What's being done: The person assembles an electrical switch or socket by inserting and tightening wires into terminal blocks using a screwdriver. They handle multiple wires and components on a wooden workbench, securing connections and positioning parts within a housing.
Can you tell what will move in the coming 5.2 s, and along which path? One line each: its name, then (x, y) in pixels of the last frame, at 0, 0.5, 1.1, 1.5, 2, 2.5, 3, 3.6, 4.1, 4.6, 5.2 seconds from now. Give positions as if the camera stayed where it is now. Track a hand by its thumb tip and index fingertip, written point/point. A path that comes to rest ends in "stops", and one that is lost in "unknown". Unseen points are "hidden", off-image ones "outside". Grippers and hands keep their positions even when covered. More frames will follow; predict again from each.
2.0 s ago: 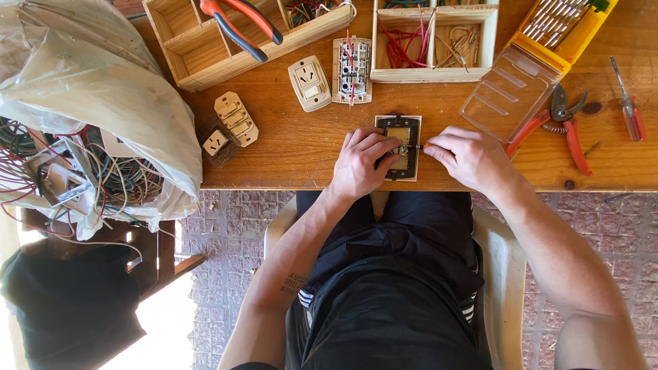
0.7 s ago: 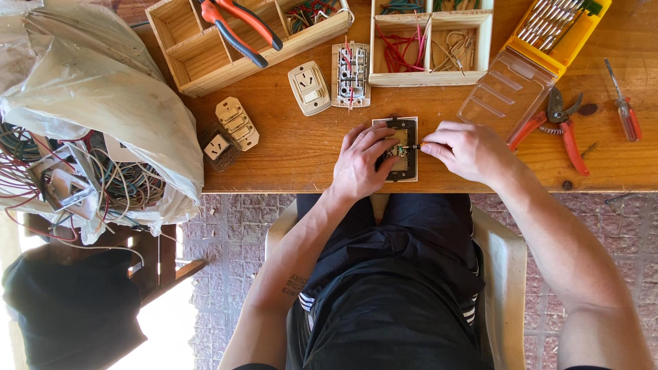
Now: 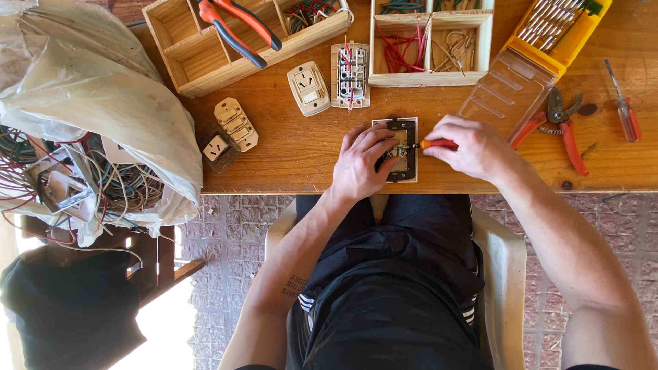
right hand: (428, 155)/(428, 141) (425, 153)/(429, 145) (416, 150)/(415, 149) (435, 150)/(439, 138) (457, 148)/(458, 143) (457, 148)/(455, 134) (456, 140)/(456, 140) (453, 138)/(450, 139) (452, 152)/(452, 135) (452, 148)/(449, 144) (454, 144)/(452, 151)

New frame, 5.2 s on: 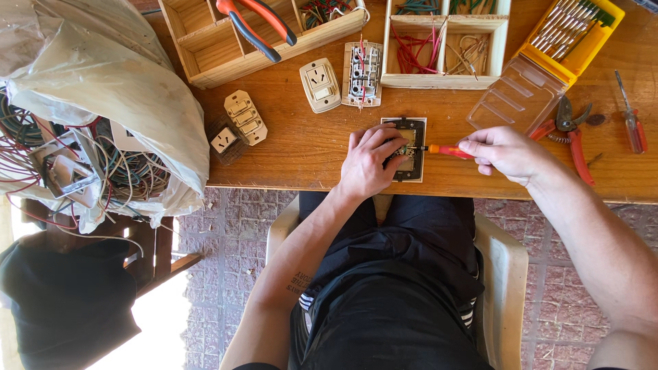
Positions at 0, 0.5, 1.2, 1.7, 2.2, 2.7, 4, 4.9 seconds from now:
red and orange screwdriver: (447, 150) (448, 151) (447, 153) (455, 138) (436, 135) stops
short green wire: hidden hidden hidden hidden hidden hidden (460, 108) (438, 144)
left hand: (406, 156)/(406, 141) (406, 155)/(407, 141) (405, 156)/(406, 142) (404, 157)/(403, 141) (401, 160)/(400, 144) (401, 159)/(401, 143) (402, 159)/(401, 144) (416, 159)/(418, 156)
right hand: (462, 147)/(459, 153) (461, 147)/(461, 154) (461, 148)/(460, 156) (463, 145)/(470, 140) (403, 148)/(401, 146) (405, 149)/(406, 148) (450, 113)/(456, 122) (425, 147)/(422, 145)

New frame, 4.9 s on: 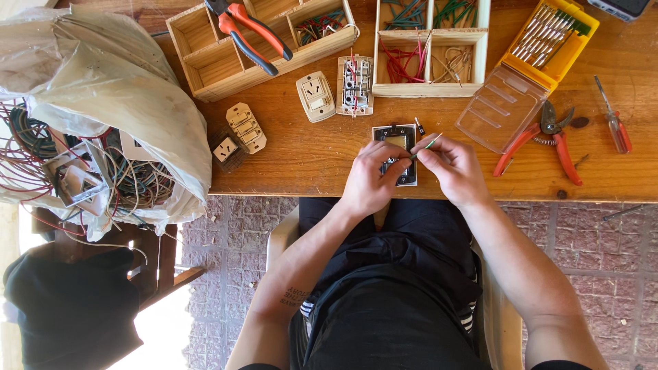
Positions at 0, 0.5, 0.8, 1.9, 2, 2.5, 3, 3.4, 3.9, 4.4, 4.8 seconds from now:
red and orange screwdriver: (422, 131) (422, 131) (422, 131) (422, 131) (422, 131) (422, 131) (422, 131) (422, 131) (448, 147) (433, 149) (427, 150)
short green wire: (428, 146) (425, 157) (426, 157) (424, 153) (421, 154) (424, 159) (431, 160) (414, 155) (401, 171) (404, 177) (403, 179)
left hand: (408, 161)/(410, 157) (409, 175)/(412, 175) (408, 175)/(410, 173) (401, 176)/(405, 174) (400, 176)/(403, 173) (402, 177)/(404, 174) (400, 181)/(401, 178) (403, 171)/(404, 172) (389, 172)/(390, 167) stops
right hand: (416, 149)/(413, 147) (418, 161)/(415, 160) (415, 165)/(412, 163) (408, 162)/(413, 168) (404, 162)/(412, 168) (407, 167)/(416, 172) (405, 161)/(421, 172) (407, 167)/(416, 157) (449, 155)/(454, 143) (439, 156)/(436, 145) (428, 158)/(430, 144)

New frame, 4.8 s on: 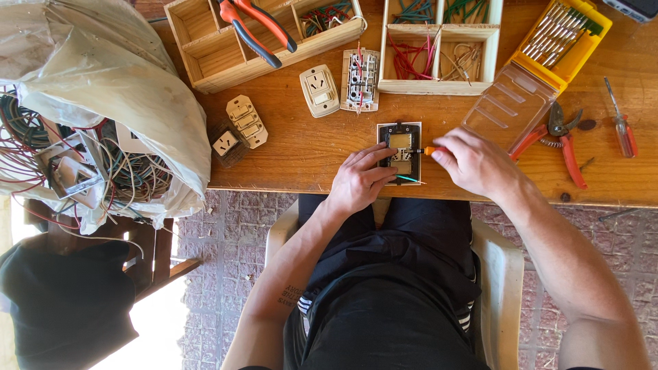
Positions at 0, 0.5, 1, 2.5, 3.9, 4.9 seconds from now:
red and orange screwdriver: (435, 151) (437, 153) (431, 152) (456, 128) (425, 126) (425, 126)
short green wire: (407, 179) (407, 178) (407, 178) (403, 169) (407, 147) (403, 150)
left hand: (396, 175)/(396, 170) (396, 175)/(398, 170) (396, 175)/(398, 170) (393, 171)/(394, 165) (395, 170)/(395, 148) (394, 169)/(394, 147)
right hand: (433, 158)/(435, 144) (435, 159)/(436, 149) (432, 153)/(434, 151) (452, 137)/(451, 127) (409, 148)/(404, 143) (403, 149)/(401, 145)

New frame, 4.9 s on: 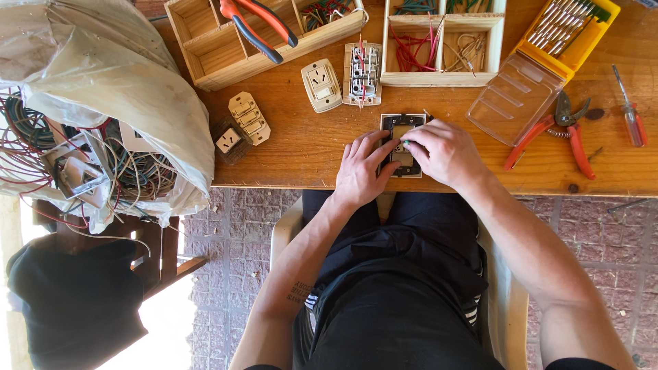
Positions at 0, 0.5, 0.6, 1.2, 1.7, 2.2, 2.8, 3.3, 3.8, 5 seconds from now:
red and orange screwdriver: (429, 117) (429, 117) (429, 117) (447, 136) (451, 143) (444, 145) (441, 141) (439, 143) (445, 140) (443, 154)
left hand: (398, 162)/(398, 140) (399, 163)/(397, 140) (399, 163)/(397, 141) (396, 155)/(397, 134) (403, 144)/(407, 140) stops
right hand: (407, 142)/(405, 138) (405, 145)/(404, 143) (404, 143)/(404, 141) (443, 142)/(452, 130) (458, 147)/(455, 141) (448, 152)/(445, 141) (444, 144)/(443, 138) (447, 138)/(447, 139) (453, 150)/(451, 131) (446, 166)/(453, 147)

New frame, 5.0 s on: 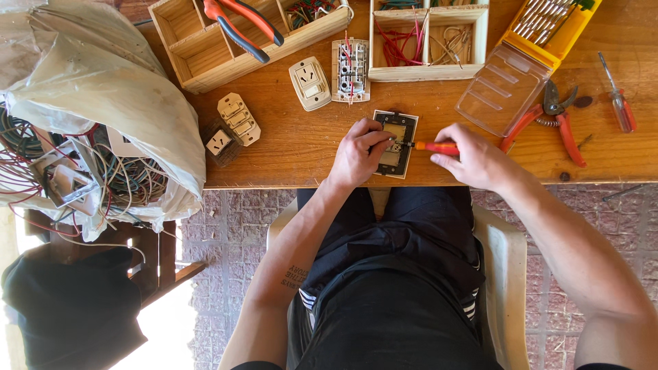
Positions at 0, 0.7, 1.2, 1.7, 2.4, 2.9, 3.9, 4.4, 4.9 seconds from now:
red and orange screwdriver: (433, 147) (429, 145) (427, 147) (425, 146) (420, 146) (426, 147) (417, 148) stops
right hand: (437, 160)/(442, 141) (428, 159)/(431, 144) (426, 147)/(429, 147) (425, 143)/(426, 154) (418, 145)/(421, 147) (415, 139)/(421, 160) (415, 154)/(420, 145) (413, 154)/(419, 150) (407, 144)/(425, 159)

